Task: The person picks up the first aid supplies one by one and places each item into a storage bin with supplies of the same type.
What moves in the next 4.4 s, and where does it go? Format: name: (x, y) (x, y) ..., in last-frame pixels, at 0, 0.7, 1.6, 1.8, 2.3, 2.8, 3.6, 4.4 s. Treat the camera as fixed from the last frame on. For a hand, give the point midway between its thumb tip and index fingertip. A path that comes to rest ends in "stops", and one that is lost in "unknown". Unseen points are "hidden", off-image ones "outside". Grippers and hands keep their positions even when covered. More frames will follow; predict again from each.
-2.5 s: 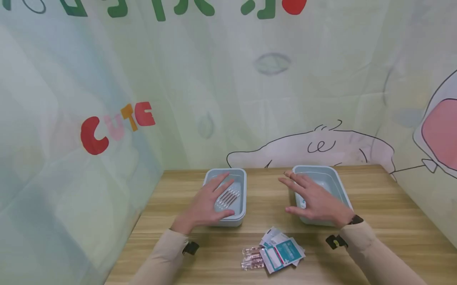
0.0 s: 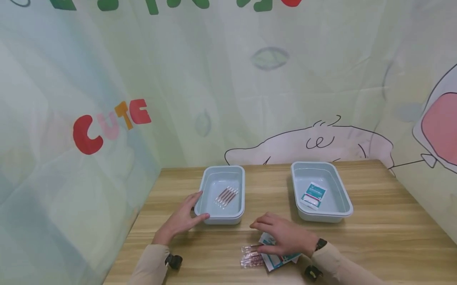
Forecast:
clear pack of brown cotton swabs: (251, 252) (251, 252) (251, 253) (251, 254) (251, 256) (250, 255) (251, 250) (255, 237)
pile of teal and white wipe packets: (278, 255) (278, 255) hidden hidden hidden (288, 235) (290, 230) (284, 238)
right hand: (245, 236) (241, 245) (239, 254) (240, 256) (242, 259) (243, 255) (243, 249) (243, 237)

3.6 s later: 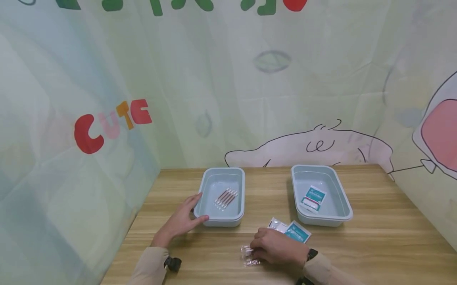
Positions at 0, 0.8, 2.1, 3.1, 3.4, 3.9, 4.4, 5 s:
clear pack of brown cotton swabs: (250, 253) (255, 240) (260, 221) (256, 211) (255, 210) (251, 205) (248, 202) (244, 200)
pile of teal and white wipe packets: (291, 233) (283, 239) stops
right hand: (242, 252) (242, 239) (245, 220) (244, 210) (243, 210) (239, 204) (235, 203) (232, 201)

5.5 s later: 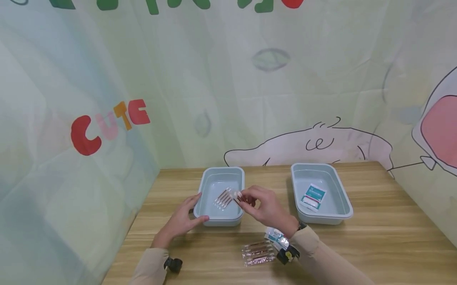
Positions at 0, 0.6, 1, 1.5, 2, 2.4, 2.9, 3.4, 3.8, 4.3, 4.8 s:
clear pack of brown cotton swabs: (243, 198) (243, 196) (242, 194) (240, 193) (232, 195) (231, 195) (223, 209) stops
right hand: (230, 200) (231, 197) (230, 196) (228, 194) (221, 195) (221, 195) (221, 197) (223, 196) (226, 198) (231, 202) (234, 209)

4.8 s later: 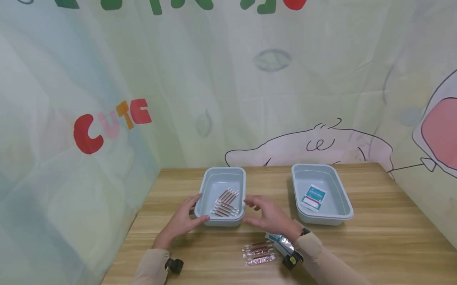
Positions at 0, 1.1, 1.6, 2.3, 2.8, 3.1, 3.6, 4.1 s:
right hand: (235, 209) (236, 219) (236, 222) (237, 228) (238, 230) (238, 231) stops

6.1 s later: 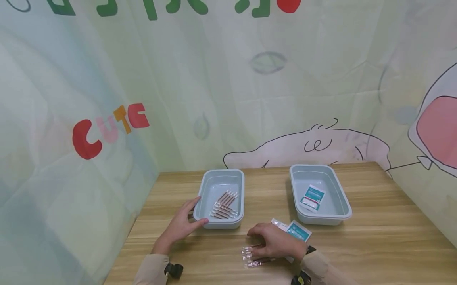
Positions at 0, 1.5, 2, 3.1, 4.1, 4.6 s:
clear pack of brown cotton swabs: (256, 256) (254, 253) (254, 253) (253, 239) (255, 229) (255, 225)
right hand: (240, 242) (244, 250) (244, 249) (242, 237) (244, 227) (244, 223)

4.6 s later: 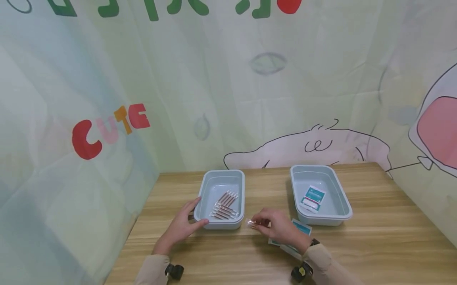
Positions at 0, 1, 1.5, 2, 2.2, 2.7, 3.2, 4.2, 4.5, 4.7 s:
clear pack of brown cotton swabs: (256, 225) (256, 217) (255, 216) (253, 213) (253, 213) (251, 211) (250, 209) (246, 205) stops
right hand: (245, 223) (245, 216) (244, 214) (242, 212) (242, 211) (241, 209) (241, 205) (237, 202) stops

